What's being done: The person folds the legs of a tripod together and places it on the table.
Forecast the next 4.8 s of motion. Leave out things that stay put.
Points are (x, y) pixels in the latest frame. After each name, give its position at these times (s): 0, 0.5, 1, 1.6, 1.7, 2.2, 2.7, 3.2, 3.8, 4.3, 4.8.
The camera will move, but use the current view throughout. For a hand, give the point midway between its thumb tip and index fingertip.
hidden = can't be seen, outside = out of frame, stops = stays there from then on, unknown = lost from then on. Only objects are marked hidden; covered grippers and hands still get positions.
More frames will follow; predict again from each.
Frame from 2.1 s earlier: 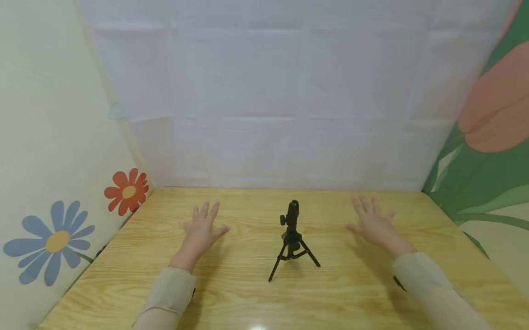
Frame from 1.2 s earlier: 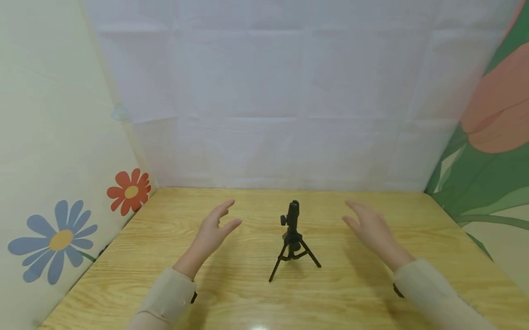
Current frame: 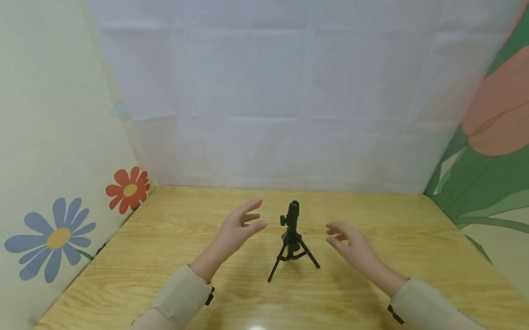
left hand: (256, 211) (267, 214) (276, 214) (285, 212) (286, 212) (289, 208) (288, 209) (288, 209) (290, 210) (290, 213) (292, 214)
right hand: (318, 232) (310, 237) (302, 243) (299, 246) (298, 247) (296, 250) (295, 251) (294, 250) (291, 249) (290, 250) (290, 245)

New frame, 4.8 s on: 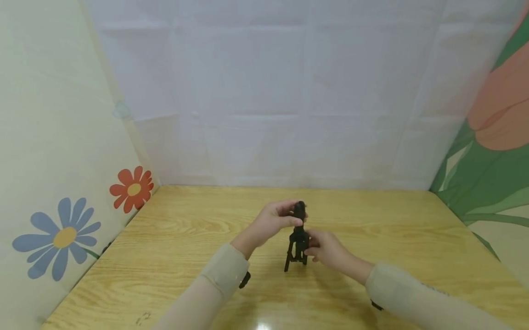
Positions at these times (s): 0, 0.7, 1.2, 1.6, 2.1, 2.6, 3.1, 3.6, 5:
left hand: (295, 212) (294, 210) (288, 213) (279, 229) (283, 238) (283, 242) (284, 246) (286, 248) (289, 251)
right hand: (293, 243) (293, 244) (294, 241) (291, 241) (291, 239) (291, 242) (292, 238) (300, 247) (301, 252)

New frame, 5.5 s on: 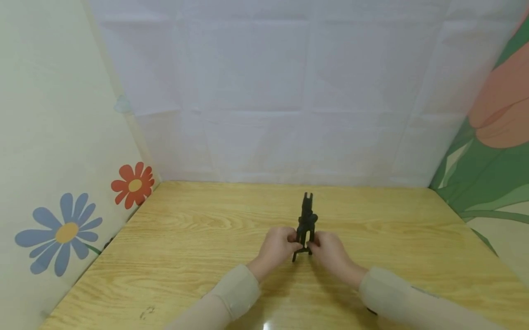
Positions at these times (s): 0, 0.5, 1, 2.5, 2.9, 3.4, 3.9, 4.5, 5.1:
left hand: (292, 247) (294, 246) (299, 248) (290, 232) (287, 237) (291, 240) stops
right hand: (301, 247) (299, 245) (297, 240) (296, 242) (300, 240) (303, 237) (306, 244) (304, 244) (303, 241)

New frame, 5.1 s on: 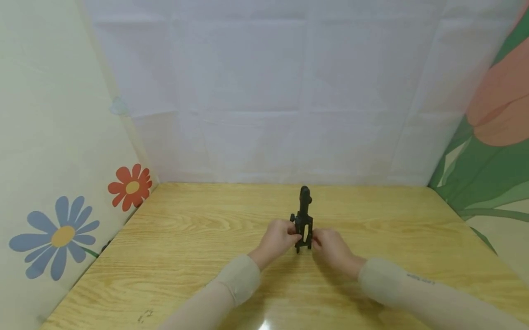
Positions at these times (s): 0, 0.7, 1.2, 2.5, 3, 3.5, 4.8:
left hand: (291, 239) (293, 239) (294, 239) (293, 202) (299, 193) (302, 190) (269, 216)
right hand: (302, 242) (300, 242) (299, 242) (292, 232) (292, 232) (291, 232) (308, 232)

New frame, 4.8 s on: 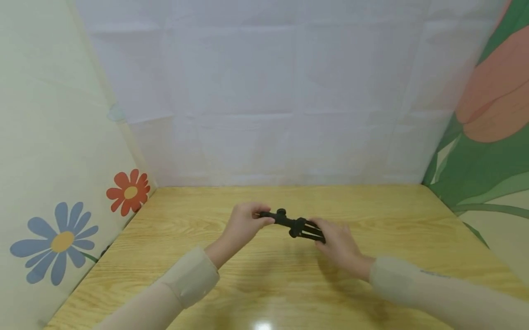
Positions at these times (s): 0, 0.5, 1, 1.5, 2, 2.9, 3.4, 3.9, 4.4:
small black tripod: (294, 225) (294, 232) (296, 236) (297, 239) stops
left hand: (265, 215) (263, 232) (264, 241) (266, 243) stops
right hand: (304, 231) (308, 231) (310, 232) (310, 237) (309, 238) (308, 240) (312, 240) stops

